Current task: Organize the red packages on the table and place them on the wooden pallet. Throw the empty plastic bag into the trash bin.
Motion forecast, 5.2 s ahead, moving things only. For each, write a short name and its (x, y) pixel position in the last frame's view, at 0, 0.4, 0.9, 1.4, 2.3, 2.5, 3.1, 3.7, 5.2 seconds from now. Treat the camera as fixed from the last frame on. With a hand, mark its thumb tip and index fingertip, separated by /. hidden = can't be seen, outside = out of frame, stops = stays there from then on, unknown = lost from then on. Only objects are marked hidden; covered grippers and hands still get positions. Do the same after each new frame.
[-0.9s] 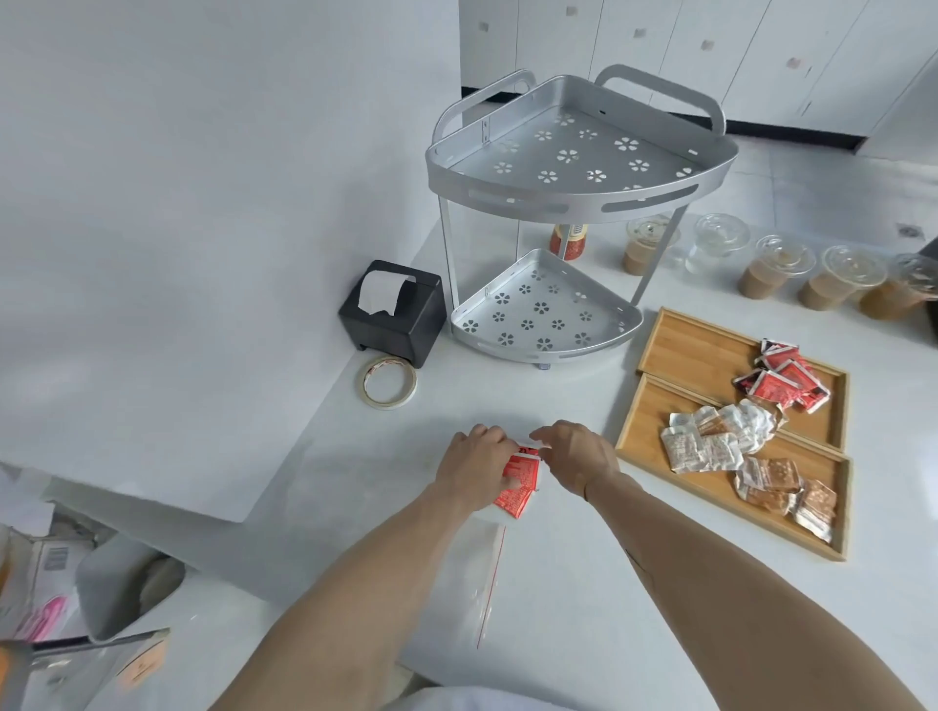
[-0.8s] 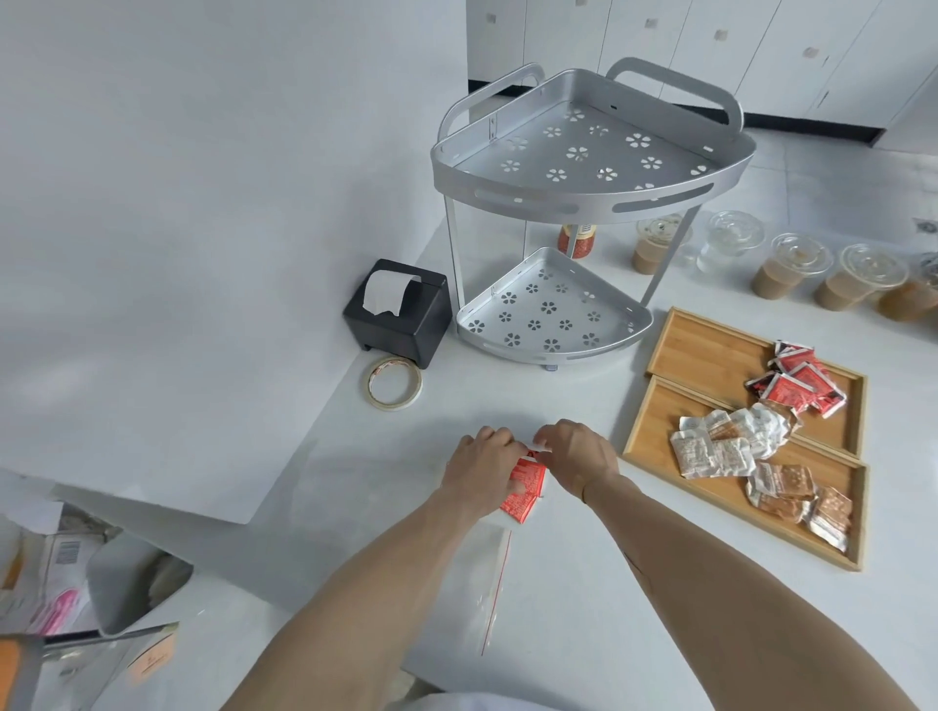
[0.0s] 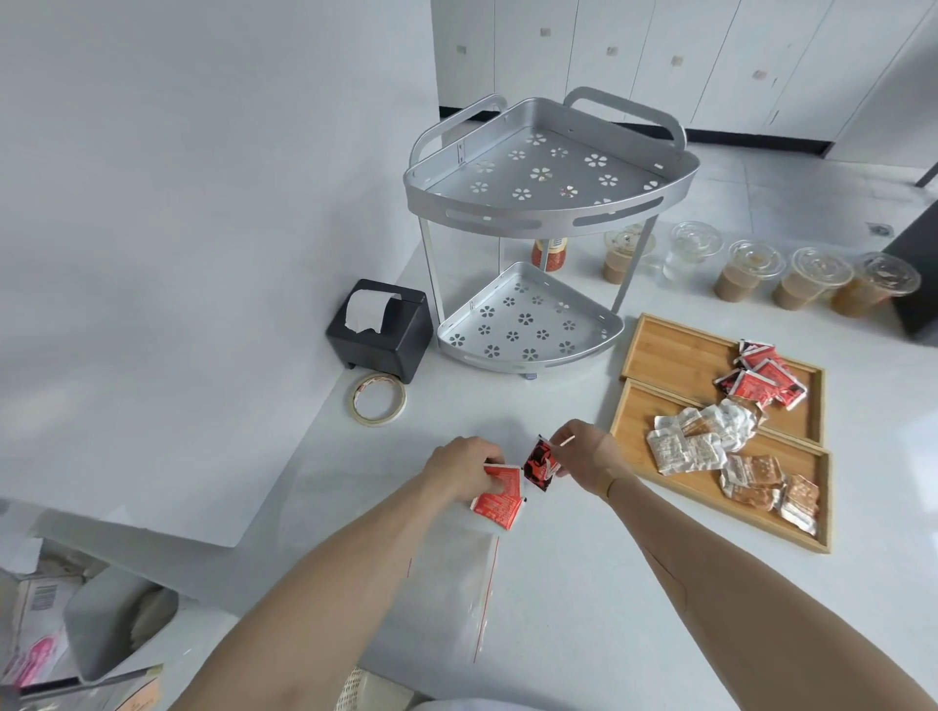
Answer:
bunch of red packets: (500, 497) (497, 506) (502, 509) (509, 505) (654, 417) (662, 390) (661, 361) (668, 361) (666, 356)
black and red packet: (541, 463) (578, 507) (590, 529) (653, 529) (789, 469) (775, 431) (714, 372) (699, 376) (708, 372)
left hand: (496, 487)/(499, 472) (489, 512)/(501, 470) (481, 499)/(497, 486) (506, 509)/(516, 485) (652, 411)/(657, 411) (662, 382)/(676, 368) (660, 343)/(667, 338) (665, 343)/(674, 326) (351, 543)/(351, 520)
right hand: (559, 451)/(555, 446) (597, 519)/(593, 511) (610, 535)/(606, 517) (681, 535)/(676, 521) (816, 460)/(806, 446) (798, 423)/(782, 405) (732, 355)/(719, 341) (719, 356)/(712, 348) (503, 522)/(495, 501)

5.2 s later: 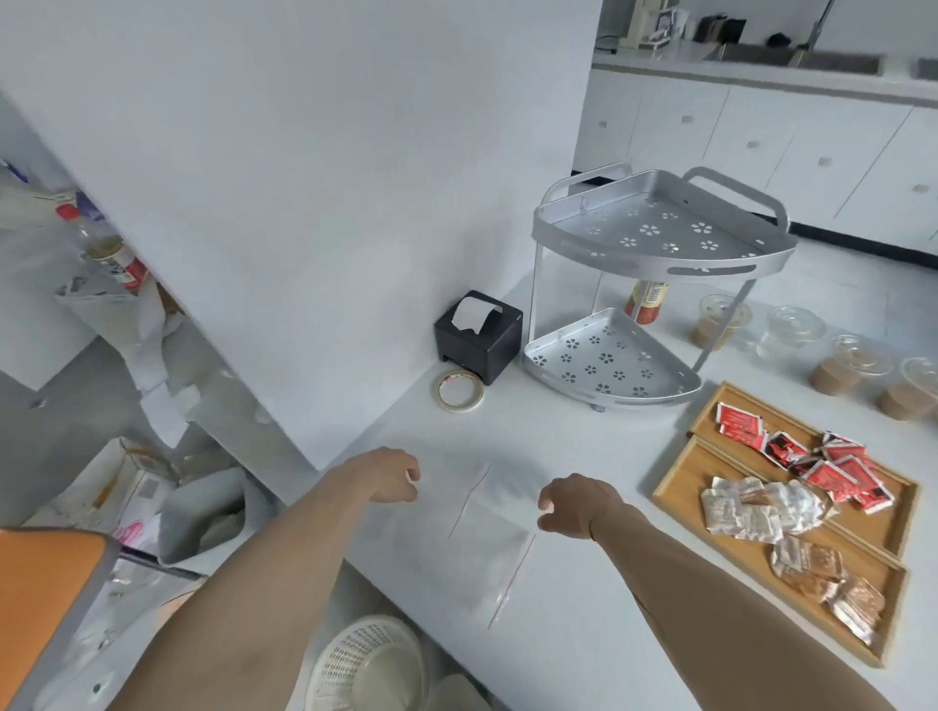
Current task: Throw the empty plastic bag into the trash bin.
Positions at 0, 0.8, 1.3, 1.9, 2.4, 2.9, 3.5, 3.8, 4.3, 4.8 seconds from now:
clear zip plastic bag: (463, 564) (463, 564) (490, 562) (470, 509) (329, 565) (284, 648) (361, 693) (387, 706) (399, 709) (389, 688)
clear zip plastic bag: (424, 487) (432, 481) (434, 484) (332, 522) (166, 631) outside outside outside outside (369, 697)
left hand: (411, 491)/(414, 477) (408, 451)/(425, 424) (401, 452)/(406, 456) (308, 519)/(300, 519) (139, 653)/(123, 662) outside outside outside (358, 706)/(346, 699) (358, 690)/(352, 696)
right hand: (542, 517)/(538, 501) (484, 538)/(494, 501) (514, 503)/(511, 512) (472, 474)/(473, 475) (327, 545)/(330, 542) (273, 629)/(270, 620) (357, 671)/(353, 666) (383, 689)/(378, 683) (387, 683)/(388, 682) (383, 677)/(385, 682)

